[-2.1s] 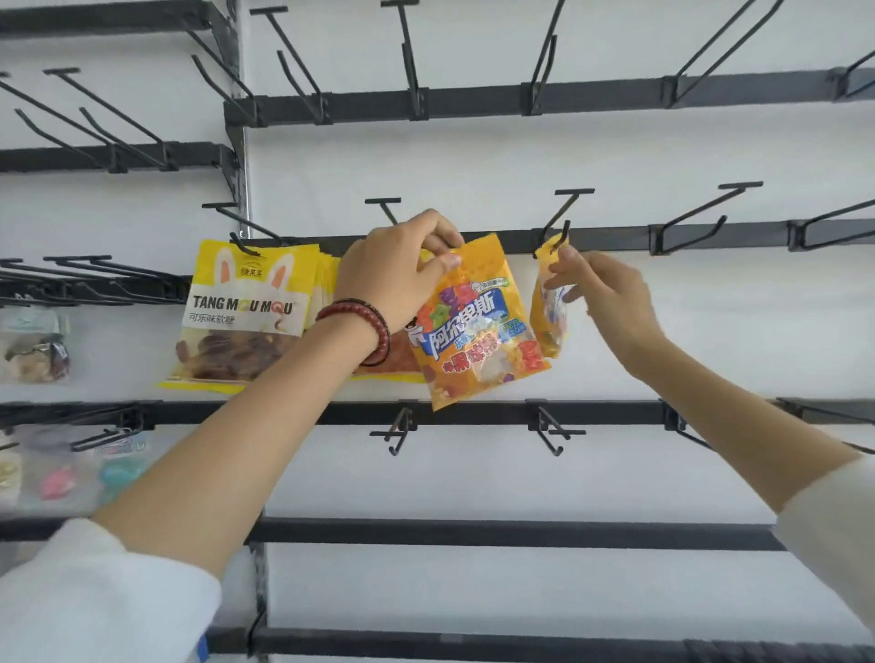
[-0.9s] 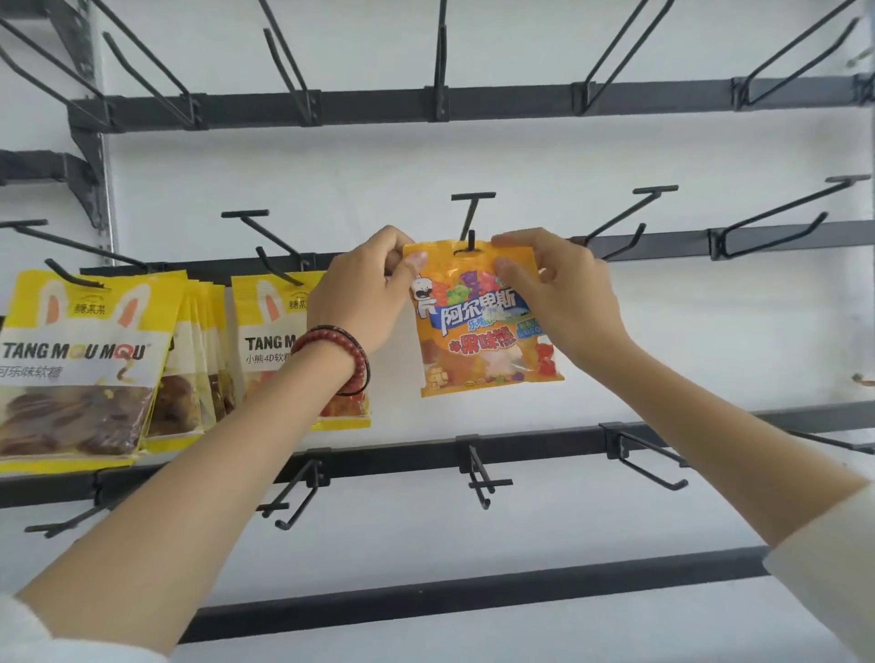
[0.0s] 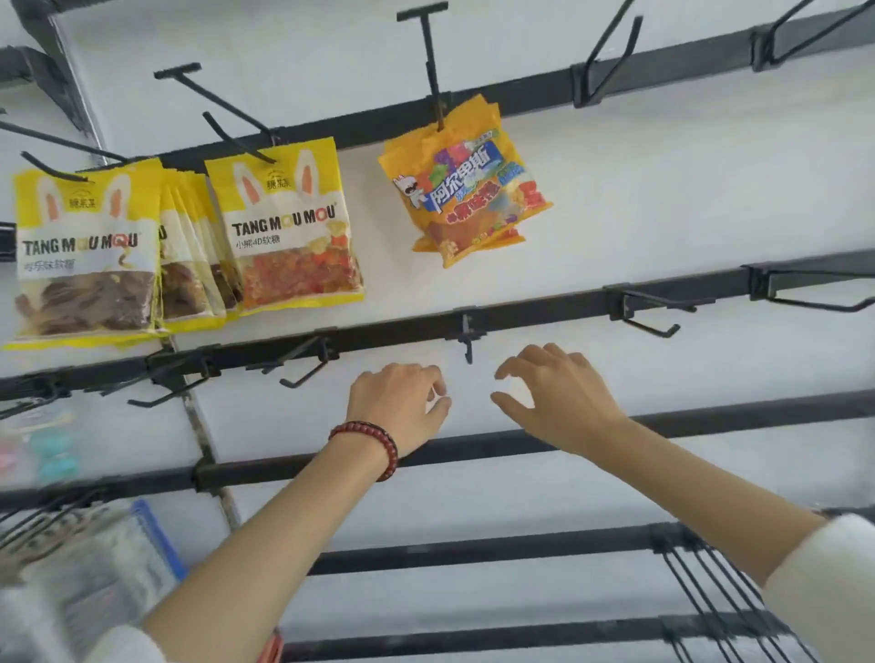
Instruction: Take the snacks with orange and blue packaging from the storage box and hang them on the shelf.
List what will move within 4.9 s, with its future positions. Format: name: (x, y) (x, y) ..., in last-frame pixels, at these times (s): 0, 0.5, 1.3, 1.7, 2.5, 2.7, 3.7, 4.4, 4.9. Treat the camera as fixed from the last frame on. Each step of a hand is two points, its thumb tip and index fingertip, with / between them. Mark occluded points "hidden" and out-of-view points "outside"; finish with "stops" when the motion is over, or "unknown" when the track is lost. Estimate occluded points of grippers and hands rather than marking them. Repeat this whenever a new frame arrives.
left hand: (449, 386)/(447, 383) (349, 655)/(353, 661) outside outside outside outside outside outside outside
right hand: (491, 386)/(493, 366) (462, 644)/(473, 621) outside outside outside outside outside outside outside

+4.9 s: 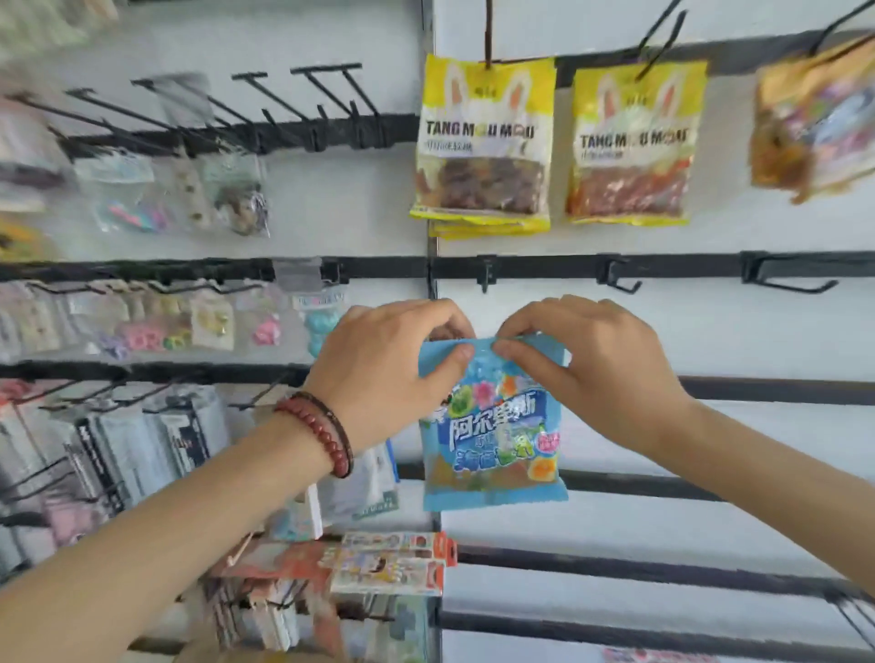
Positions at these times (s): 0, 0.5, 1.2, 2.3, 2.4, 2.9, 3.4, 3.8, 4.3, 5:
blue candy bag: (492, 424) (613, 331) outside outside outside outside outside outside hidden hidden
left hand: (475, 346)/(468, 343) (613, 247)/(594, 247) outside outside outside (836, 151)/(809, 147) (701, 195)/(681, 192) (616, 361)/(609, 358) outside outside
right hand: (502, 337)/(506, 340) (638, 237)/(634, 239) outside outside outside outside (835, 135)/(838, 115) (698, 345)/(690, 334) outside outside

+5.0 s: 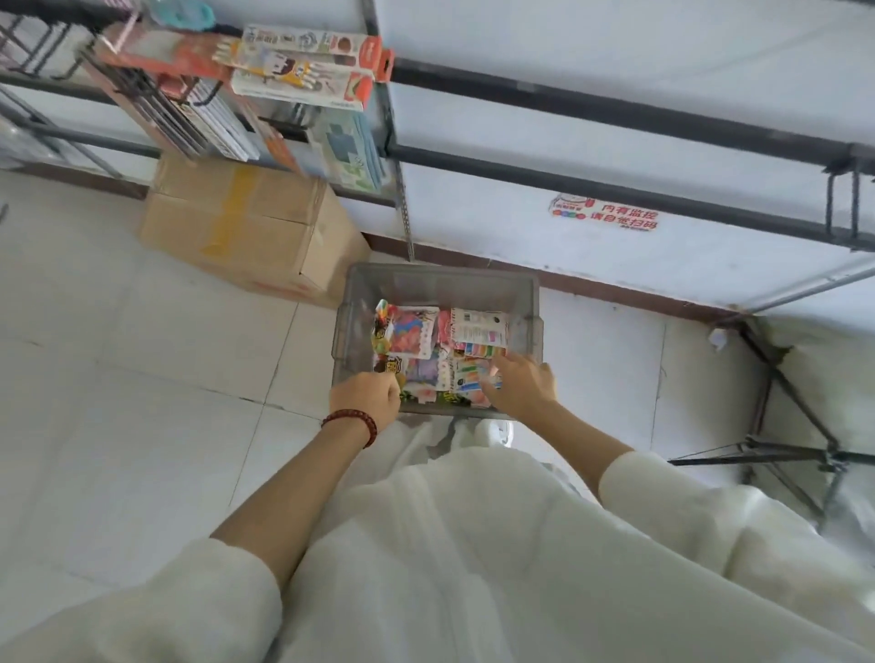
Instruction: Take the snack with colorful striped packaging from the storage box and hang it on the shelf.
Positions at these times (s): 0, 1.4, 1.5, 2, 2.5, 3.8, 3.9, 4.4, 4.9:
colorful striped pencil candy bag: (473, 377) (473, 377) (473, 377) (473, 377) (475, 373) (414, 353) (415, 352) (439, 361) (446, 360)
colorful striped pencil candy bag: (479, 327) (479, 327) (479, 327) (479, 327) (478, 325) (460, 334) (465, 336) (477, 340) (473, 337)
left hand: (391, 382)/(394, 393) (422, 362)/(419, 365) (429, 360)/(426, 363) (447, 377)/(440, 384) (451, 377)/(449, 382) (387, 348)/(388, 349) (391, 348)/(390, 348) (412, 350)/(409, 351) (427, 347)/(418, 345)
right hand: (482, 377)/(489, 362) (476, 363)/(485, 357) (477, 362)/(484, 355) (471, 357)/(469, 349) (468, 353)/(470, 335) (449, 346)/(459, 326) (457, 348)/(475, 329) (475, 358)/(496, 346) (480, 337)/(491, 338)

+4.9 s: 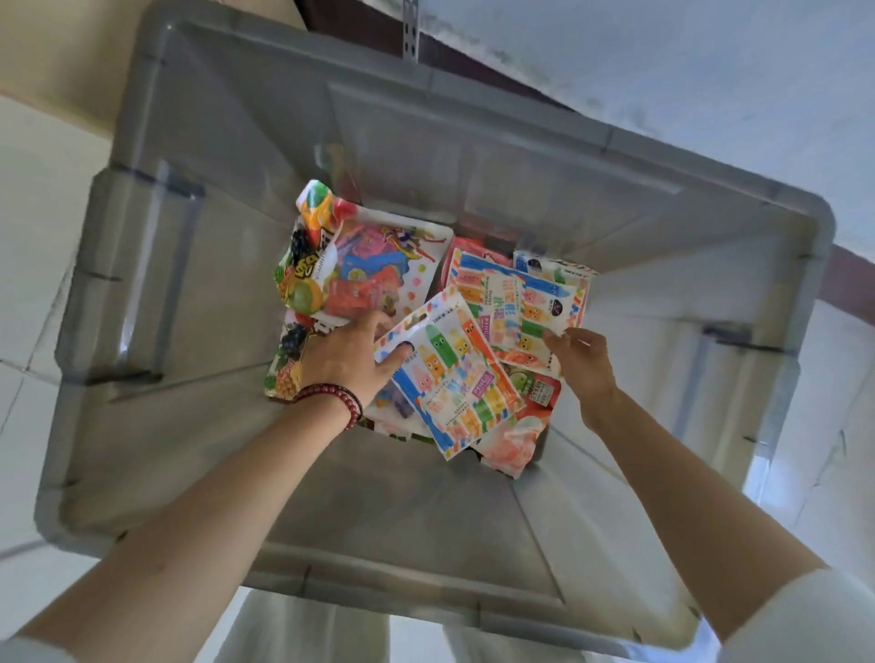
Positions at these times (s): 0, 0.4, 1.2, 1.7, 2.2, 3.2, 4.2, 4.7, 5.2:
colorful striped pencil candy bag: (511, 310) (529, 313) hidden hidden hidden hidden hidden hidden hidden
right hand: (543, 331)/(563, 335) (570, 327)/(583, 330) unknown

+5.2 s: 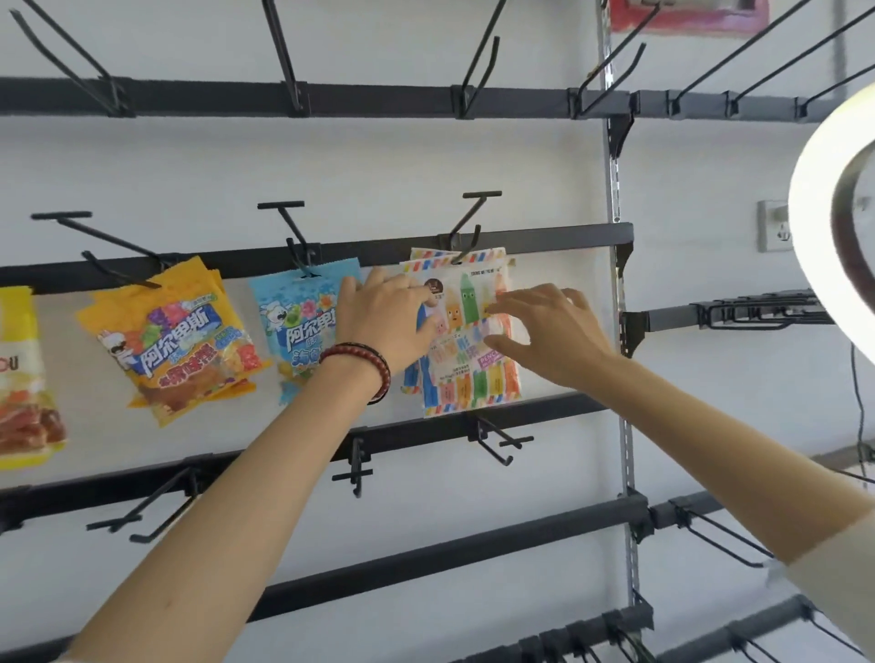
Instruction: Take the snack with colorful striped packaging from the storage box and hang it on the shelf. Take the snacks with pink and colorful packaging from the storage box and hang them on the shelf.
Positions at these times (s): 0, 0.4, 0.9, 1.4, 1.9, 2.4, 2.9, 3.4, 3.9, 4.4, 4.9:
left hand: (437, 306)/(436, 293) (373, 331)/(368, 331) (51, 464)/(46, 470) outside unknown
right hand: (483, 333)/(486, 301) (427, 349)/(432, 338) (112, 435)/(130, 411) outside outside outside outside outside outside outside outside

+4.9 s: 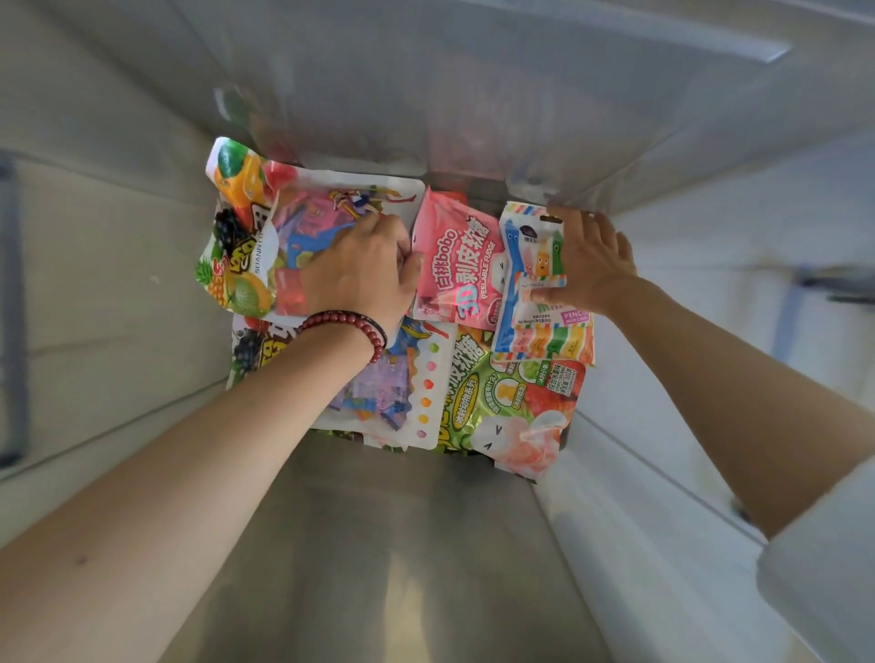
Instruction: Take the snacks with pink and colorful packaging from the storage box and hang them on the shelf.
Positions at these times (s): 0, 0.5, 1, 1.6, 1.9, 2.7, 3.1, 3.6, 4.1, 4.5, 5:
colorful striped pencil candy bag: (547, 284) (549, 370) (657, 353) hidden hidden hidden hidden hidden hidden hidden hidden
pink peelable fudge pouches: (458, 260) (449, 289) (462, 343) hidden hidden hidden hidden hidden hidden hidden hidden
left hand: (418, 243)/(403, 246) (405, 283)/(387, 299) unknown
right hand: (530, 293)/(556, 207) (539, 326)/(551, 274) (863, 398)/(826, 360) unknown

